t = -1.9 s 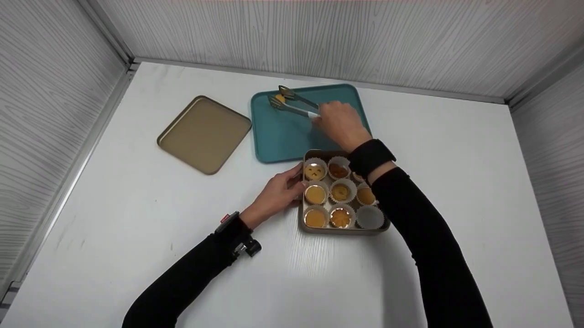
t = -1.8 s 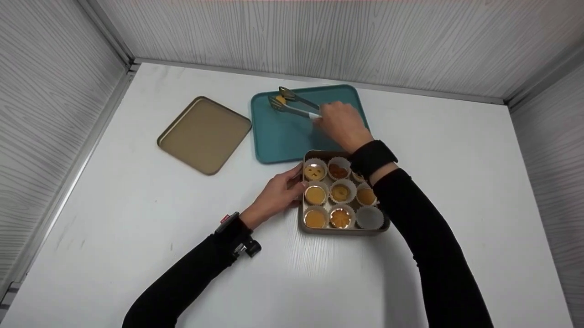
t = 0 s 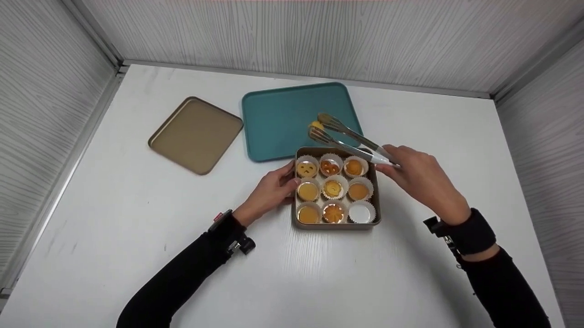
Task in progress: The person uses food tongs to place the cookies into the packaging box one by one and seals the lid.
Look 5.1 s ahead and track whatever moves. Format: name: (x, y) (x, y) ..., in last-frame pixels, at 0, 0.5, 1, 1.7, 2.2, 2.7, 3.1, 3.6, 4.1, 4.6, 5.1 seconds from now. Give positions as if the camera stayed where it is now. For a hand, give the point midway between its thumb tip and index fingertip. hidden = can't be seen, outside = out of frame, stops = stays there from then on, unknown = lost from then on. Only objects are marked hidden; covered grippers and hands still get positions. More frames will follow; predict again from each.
metal food tongs: (372, 153) (395, 179) (419, 192) (433, 206) (432, 208) (430, 206) (430, 207) (429, 177) (430, 169) (431, 171) (431, 175)
round yellow cookie: (317, 127) (334, 155) (353, 172) (362, 199) (362, 209) (359, 213) stops
right hand: (374, 157) (399, 182) (424, 197) (438, 207) (435, 208) (429, 207) (428, 206) (431, 183) (429, 175) (432, 172) (429, 180)

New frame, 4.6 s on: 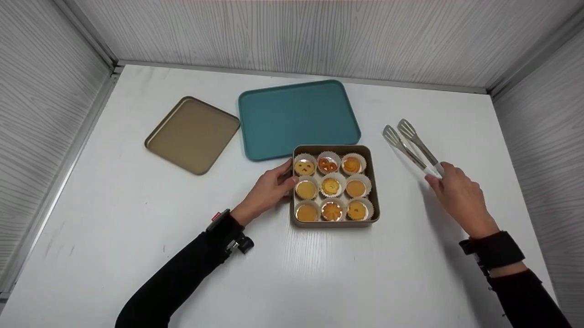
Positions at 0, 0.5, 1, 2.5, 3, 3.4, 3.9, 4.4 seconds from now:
square gold tin lid: (193, 135) (193, 135) (193, 135) (193, 135) (195, 135) (197, 138) (190, 135) (181, 108)
left hand: (294, 163) (293, 163) (292, 163) (181, 113) (155, 127) (153, 137) (144, 138) (147, 120)
right hand: (429, 168) (427, 176) (425, 182) (397, 174) stops

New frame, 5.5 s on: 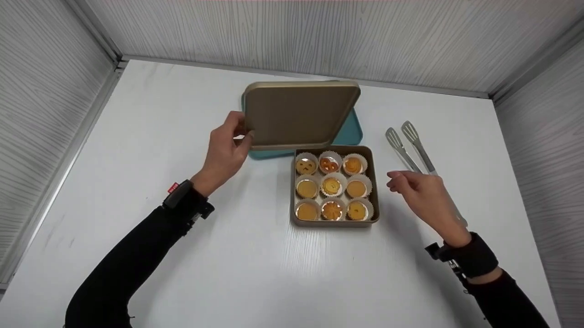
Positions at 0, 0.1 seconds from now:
square gold tin lid: (297, 116) (308, 121)

